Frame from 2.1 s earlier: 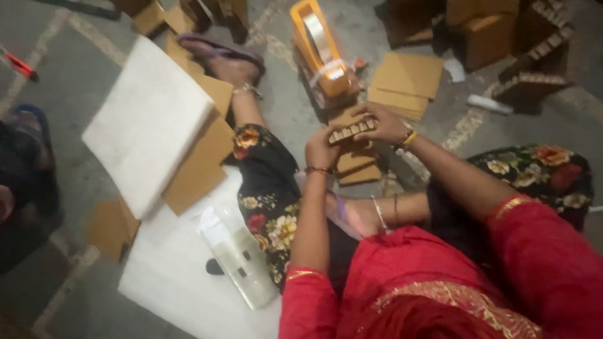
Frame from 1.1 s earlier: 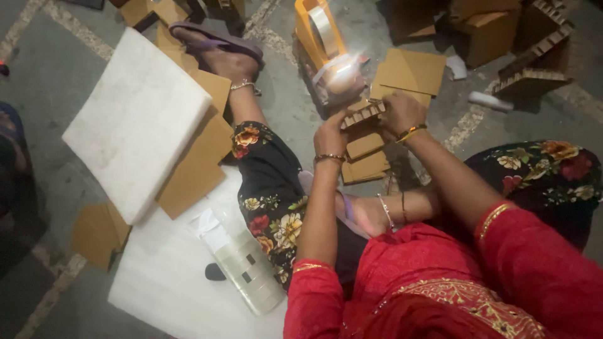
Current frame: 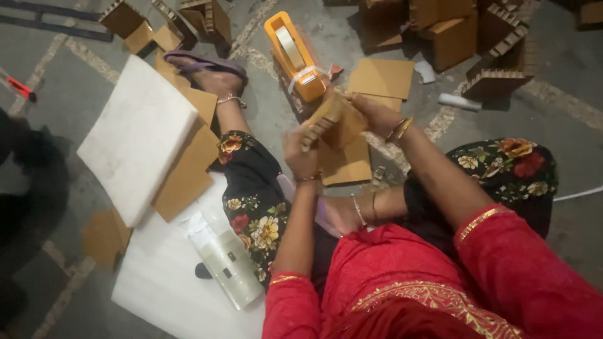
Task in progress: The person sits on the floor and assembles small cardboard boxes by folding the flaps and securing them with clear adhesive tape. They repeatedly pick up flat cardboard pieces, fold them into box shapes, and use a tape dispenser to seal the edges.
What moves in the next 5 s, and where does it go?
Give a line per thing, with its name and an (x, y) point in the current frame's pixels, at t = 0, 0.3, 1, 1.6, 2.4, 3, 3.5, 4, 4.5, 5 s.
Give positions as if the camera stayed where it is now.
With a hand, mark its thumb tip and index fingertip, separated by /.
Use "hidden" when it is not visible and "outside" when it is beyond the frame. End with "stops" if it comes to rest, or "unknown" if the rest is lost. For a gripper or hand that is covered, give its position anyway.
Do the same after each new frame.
honeycomb cardboard corner piece: (334, 122) (308, 120) (344, 130) (347, 124) (351, 122) (349, 122) (345, 127) (345, 126) (354, 121) (348, 122)
left hand: (314, 136)/(309, 123) (301, 133)/(289, 137) (338, 135)/(335, 119) (333, 132)/(336, 113) (332, 132)/(340, 113) (345, 140)/(343, 120) (345, 134)/(332, 115) (339, 126)/(335, 115) (337, 122)/(335, 118) (347, 128)/(333, 116)
right hand: (353, 114)/(345, 100) (322, 140)/(330, 108) (351, 128)/(345, 113) (350, 101)/(352, 110) (331, 88)/(342, 89) (359, 115)/(355, 103) (349, 115)/(346, 102) (333, 78)/(336, 86) (366, 129)/(376, 126) (327, 92)/(329, 90)

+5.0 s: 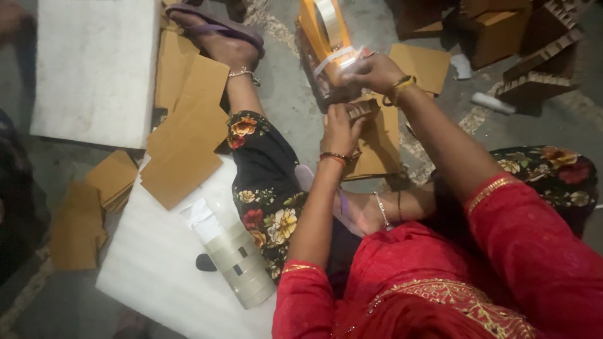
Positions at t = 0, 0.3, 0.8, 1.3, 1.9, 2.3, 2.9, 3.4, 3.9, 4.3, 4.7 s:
honeycomb cardboard corner piece: (363, 115) (372, 133) (376, 141) hidden hidden hidden hidden hidden hidden hidden hidden
honeycomb cardboard corner piece: (533, 90) (533, 90) (533, 90) (533, 90) (509, 80) (399, 136) (391, 137) (378, 129) (365, 128) (360, 123) (369, 127)
flat brown cardboard sheet: hidden hidden hidden hidden (343, 128) (336, 134) (372, 104) hidden hidden hidden hidden
flat brown cardboard sheet: (421, 68) (421, 68) (421, 68) (421, 68) (421, 68) (421, 68) (421, 68) (421, 68) (408, 45) (427, 95) (372, 140)
left hand: (361, 121)/(348, 107) (360, 133)/(357, 116) (344, 120)/(347, 121) (361, 140)/(354, 126) (358, 143)/(350, 128) (334, 136)/(340, 127) (367, 139)/(353, 114) (362, 144)/(353, 122) (345, 141)/(340, 122) (345, 137)/(338, 119) (334, 139)/(339, 122)
right hand: (346, 80)/(346, 78) (367, 114)/(371, 110) (390, 132)/(388, 113) unknown

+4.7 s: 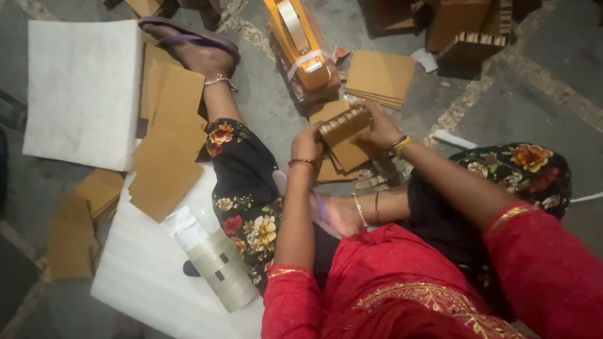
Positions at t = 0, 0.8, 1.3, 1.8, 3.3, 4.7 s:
honeycomb cardboard corner piece: (344, 130) (334, 124) (332, 124) (327, 127) (324, 136) (330, 126)
left hand: (318, 141)/(323, 122) (326, 132)/(325, 109) (327, 122)/(331, 103) (330, 124)/(332, 103) (316, 143)/(305, 119) (330, 128)/(332, 108)
right hand: (354, 139)/(354, 107) (344, 96)/(344, 73) (356, 115)/(358, 122) (337, 103)/(337, 85) (345, 134)/(332, 116) outside/(313, 17)

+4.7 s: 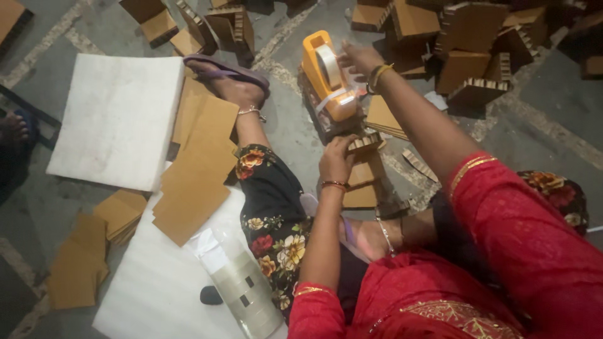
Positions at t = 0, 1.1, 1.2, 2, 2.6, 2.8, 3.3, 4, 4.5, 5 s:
honeycomb cardboard corner piece: (365, 149) (363, 147) (364, 148) (367, 145) (376, 162) (361, 153) (356, 156) (370, 151) (366, 146) (366, 155)
left hand: (353, 155)/(357, 137) (356, 152)/(353, 136) (355, 152)/(354, 136) (343, 152)/(354, 137) (374, 183)/(376, 155) (362, 163)/(363, 137) (341, 164)/(348, 147) (354, 155)/(358, 144) (356, 160)/(358, 144) (355, 168)/(359, 156)
right hand: (344, 44)/(341, 58) (371, 164)/(372, 155) (369, 162)/(368, 153) (361, 111)/(364, 110) (376, 143)/(373, 140) (374, 153)/(368, 138) (361, 100)/(357, 99) (376, 164)/(379, 167) (364, 138)/(359, 124) (358, 138)/(357, 140)

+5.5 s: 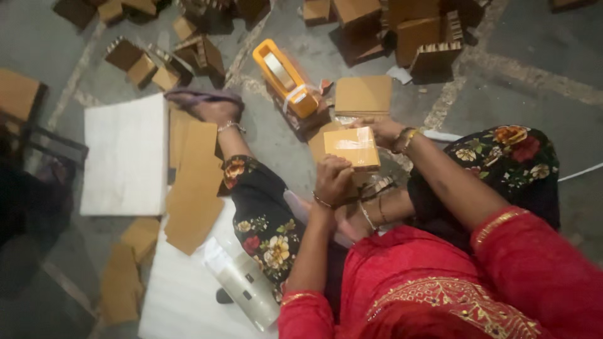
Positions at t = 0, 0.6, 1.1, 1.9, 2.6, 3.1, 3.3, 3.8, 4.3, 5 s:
honeycomb cardboard corner piece: (351, 151) (444, 10) hidden hidden hidden hidden hidden hidden hidden hidden
honeycomb cardboard corner piece: (435, 61) (435, 61) (445, 69) (365, 168) (363, 179) (363, 167) (360, 161) (346, 155) (351, 148) (344, 153)
flat brown cardboard sheet: (363, 94) (363, 94) (363, 94) (363, 94) (363, 94) (363, 94) (371, 93) (361, 128) (357, 159) hidden
left hand: (353, 173)/(351, 170) (336, 160)/(331, 153) (341, 167)/(317, 143) (330, 162)/(315, 140) (343, 158)/(337, 161) (349, 174)/(351, 154) (349, 172)/(354, 146) (342, 154)/(336, 131) (345, 143)/(345, 130) (349, 159)/(316, 136)
right hand: (357, 123)/(347, 126) (402, 35)/(414, 13) (458, 49)/(470, 48) (376, 156)/(360, 144) (368, 167)/(348, 151) (369, 113)/(363, 87) (383, 121)/(374, 87) (376, 158)/(374, 120) (349, 181)/(360, 142) (357, 161)/(346, 141)

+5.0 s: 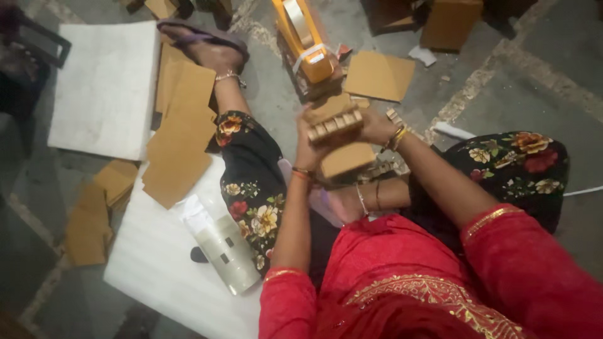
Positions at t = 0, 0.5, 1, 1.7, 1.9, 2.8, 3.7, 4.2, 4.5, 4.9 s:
honeycomb cardboard corner piece: (335, 130) (343, 129) (344, 116) (347, 116) (344, 109) (315, 102) (345, 113) (352, 114) (354, 110) (358, 109)
left hand: (339, 136)/(309, 105) (330, 137)/(328, 118) (324, 128)/(331, 106) (327, 123)/(333, 104) (324, 122)/(332, 105) (314, 119)/(299, 121) (326, 122)/(331, 104) (334, 122)/(337, 103) (335, 121)/(339, 102) (338, 121)/(348, 106)
right hand: (347, 139)/(340, 116) (351, 134)/(349, 119) (323, 54)/(326, 62) (346, 99)/(345, 80) (329, 70)/(338, 66) (337, 123)/(337, 87) (317, 41)/(322, 42) (359, 115)/(367, 120) (355, 105)/(359, 82) (354, 92)/(364, 92)

